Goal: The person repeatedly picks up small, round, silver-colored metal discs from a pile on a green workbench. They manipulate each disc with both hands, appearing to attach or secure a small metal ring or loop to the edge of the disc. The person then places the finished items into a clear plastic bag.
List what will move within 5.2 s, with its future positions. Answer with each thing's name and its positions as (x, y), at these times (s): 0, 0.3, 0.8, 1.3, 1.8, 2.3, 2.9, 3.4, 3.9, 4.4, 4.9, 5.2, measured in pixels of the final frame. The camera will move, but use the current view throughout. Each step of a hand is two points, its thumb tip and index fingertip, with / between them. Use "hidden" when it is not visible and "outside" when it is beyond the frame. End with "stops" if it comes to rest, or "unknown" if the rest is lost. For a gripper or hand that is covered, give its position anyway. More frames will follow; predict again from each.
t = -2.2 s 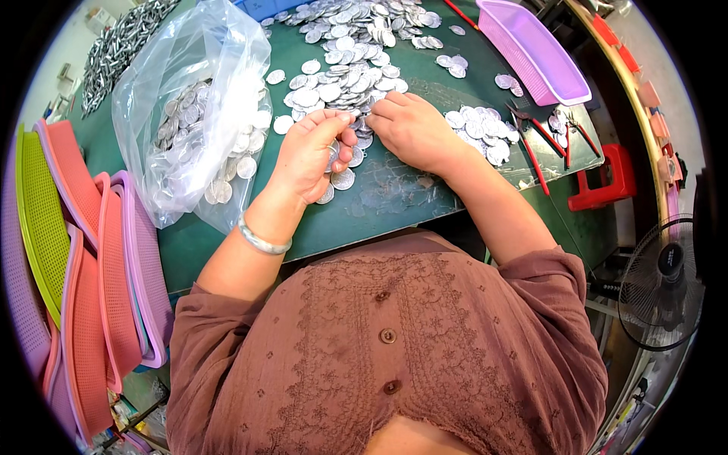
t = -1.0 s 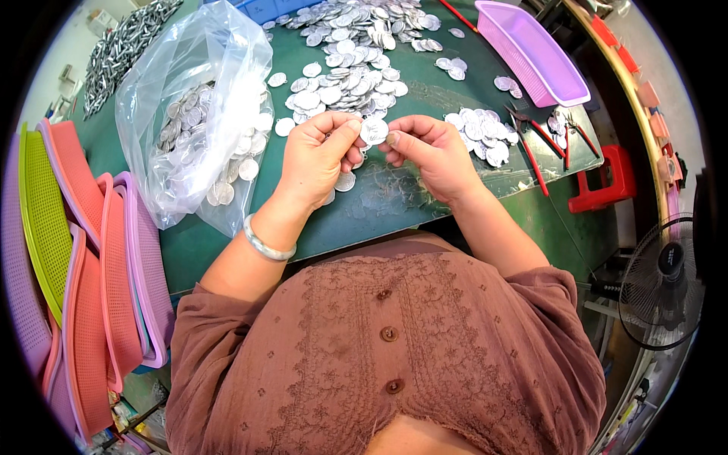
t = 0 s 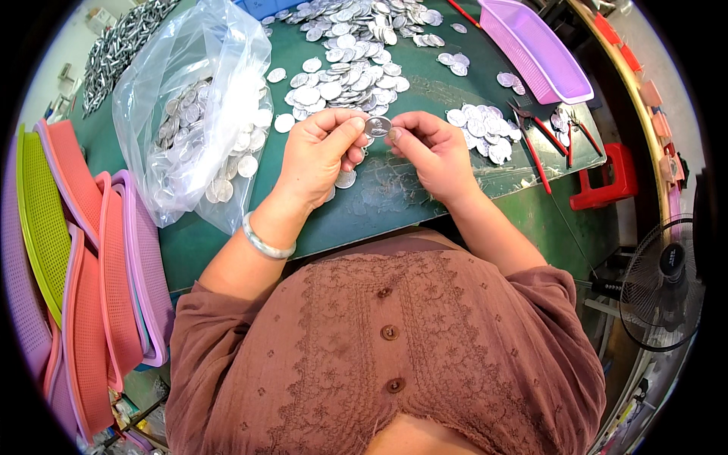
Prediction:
handful of silver discs: hidden hidden (335, 140) (336, 139) (336, 140) hidden hidden hidden (341, 155) (340, 155) hidden hidden
silver metal disc: (378, 126) (377, 124) (379, 123) (375, 125) (374, 124) (378, 128) (383, 130) (383, 137) (363, 127) (347, 139) hidden hidden
left hand: (359, 122)/(365, 119) (357, 123)/(369, 115) (366, 132)/(372, 110) (370, 135)/(373, 113) (373, 136)/(375, 113) (371, 132)/(371, 123) (373, 136)/(373, 130) (378, 142)/(379, 136) (350, 124)/(366, 113) (350, 120)/(358, 116) (185, 72)/(195, 63) (200, 99)/(203, 94)

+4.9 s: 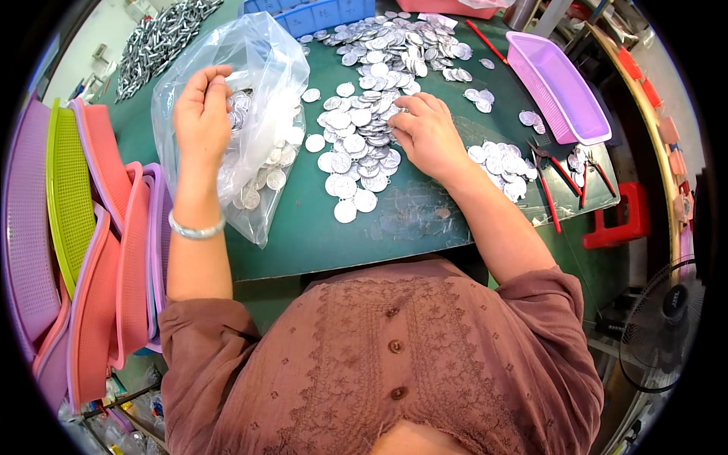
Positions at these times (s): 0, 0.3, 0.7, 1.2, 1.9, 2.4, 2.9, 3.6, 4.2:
silver metal disc: hidden hidden (396, 120) (384, 130) (374, 130) (380, 129) stops
left hand: (228, 82)/(237, 74) (237, 107)/(240, 103) (279, 100)/(280, 86) (376, 133)/(379, 126) (361, 135)/(368, 118) (364, 136)/(369, 115) (373, 142)/(381, 144) (372, 140)/(377, 143) (368, 135)/(375, 121)

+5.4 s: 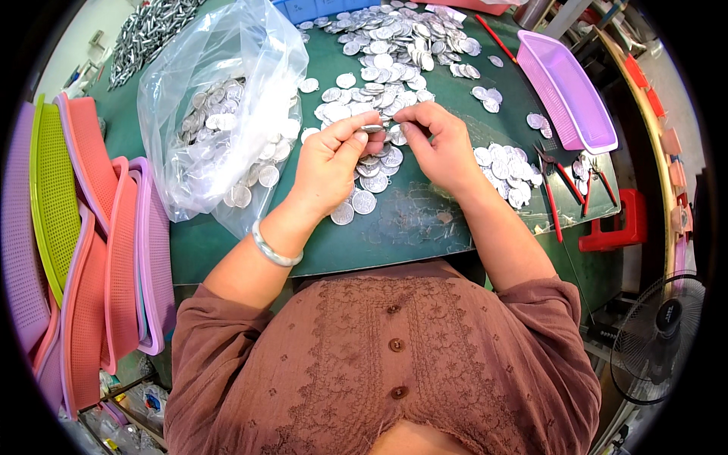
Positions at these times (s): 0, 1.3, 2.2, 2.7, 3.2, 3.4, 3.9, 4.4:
silver metal disc: (371, 127) (349, 161) (341, 145) stops
right hand: (405, 130)/(401, 121) (396, 137)/(393, 133) (396, 138)/(391, 131) (394, 142)/(394, 135) (395, 138)/(392, 125) (395, 140)/(389, 131) (391, 144)/(389, 137) (392, 144)/(389, 138)

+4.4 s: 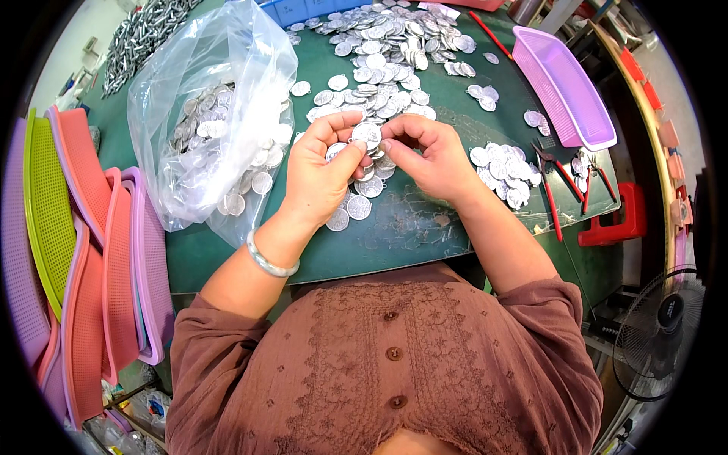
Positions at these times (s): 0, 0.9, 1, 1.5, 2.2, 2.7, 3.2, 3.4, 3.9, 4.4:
silver metal disc: (337, 152) (359, 165) (361, 166) (363, 171) (332, 152) hidden hidden hidden hidden hidden
silver metal disc: (366, 136) (369, 135) (369, 136) (370, 137) (326, 147) (329, 156) (335, 161) (338, 163) hidden hidden
left hand: (362, 144)/(361, 118) (366, 140)/(376, 126) (365, 141)/(379, 129) (361, 143)/(382, 130) (328, 130)/(341, 118) (336, 128)/(346, 124) (345, 128)/(352, 130) (349, 128)/(356, 130) (347, 129)/(355, 124) (378, 129)/(387, 114)
right hand: (386, 147)/(383, 140) (382, 151)/(382, 146) (382, 150)/(382, 145) (382, 152)/(384, 144) (396, 132)/(388, 122) (394, 129)/(391, 126) (394, 125)/(393, 123) (386, 126)/(384, 126) (385, 134)/(381, 131) (394, 138)/(393, 135)

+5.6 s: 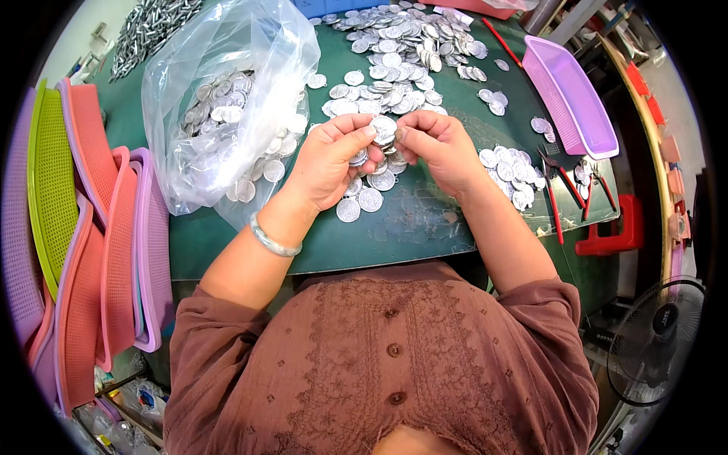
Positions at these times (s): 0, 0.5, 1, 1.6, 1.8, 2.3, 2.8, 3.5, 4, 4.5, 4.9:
silver metal disc: (357, 157) (357, 153) (359, 155) (345, 140) (348, 140) (349, 154) (339, 145) hidden hidden hidden hidden
silver metal disc: (382, 130) (371, 128) (370, 137) (376, 135) (381, 129) (372, 126) (349, 120) (334, 142) hidden hidden hidden
left hand: (371, 130)/(380, 123) (364, 128)/(376, 114) (367, 130)/(382, 118) (367, 128)/(375, 120) (375, 136)/(373, 114) (360, 121)/(366, 116) (338, 110)/(351, 116) (340, 120)/(345, 109) (360, 121)/(368, 111) (364, 121)/(373, 106) (368, 135)/(362, 92)
right hand: (401, 134)/(393, 131) (390, 148)/(386, 136) (381, 153)/(386, 140) (385, 153)/(388, 138) (393, 145)/(393, 132) (394, 140)/(390, 131) (397, 145)/(396, 132) (370, 112)/(388, 110) (385, 129)/(388, 120) (391, 135)/(393, 128) (390, 138)/(395, 127)

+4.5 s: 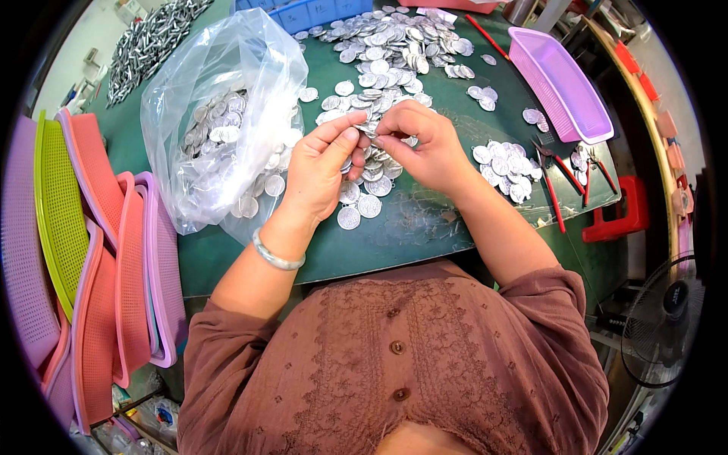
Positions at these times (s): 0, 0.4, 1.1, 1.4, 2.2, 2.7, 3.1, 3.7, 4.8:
silver metal disc: (366, 130) (364, 134) (370, 133) (363, 133) (328, 147) (337, 150) (343, 156) (352, 173) (356, 177)
left hand: (355, 132)/(363, 116) (361, 144)/(351, 103) (363, 143)/(349, 104) (358, 138)/(362, 124) (324, 119)/(334, 119) (317, 114)/(350, 116) (328, 115)/(358, 120) (369, 146)/(370, 143) (365, 149)/(381, 148)
right hand: (383, 143)/(384, 135) (382, 145)/(385, 134) (384, 144)/(387, 133) (386, 141)/(378, 134) (374, 137)/(383, 125) (388, 152)/(394, 143) (403, 144)/(402, 137) (400, 149)/(394, 144) (402, 146)/(395, 144)

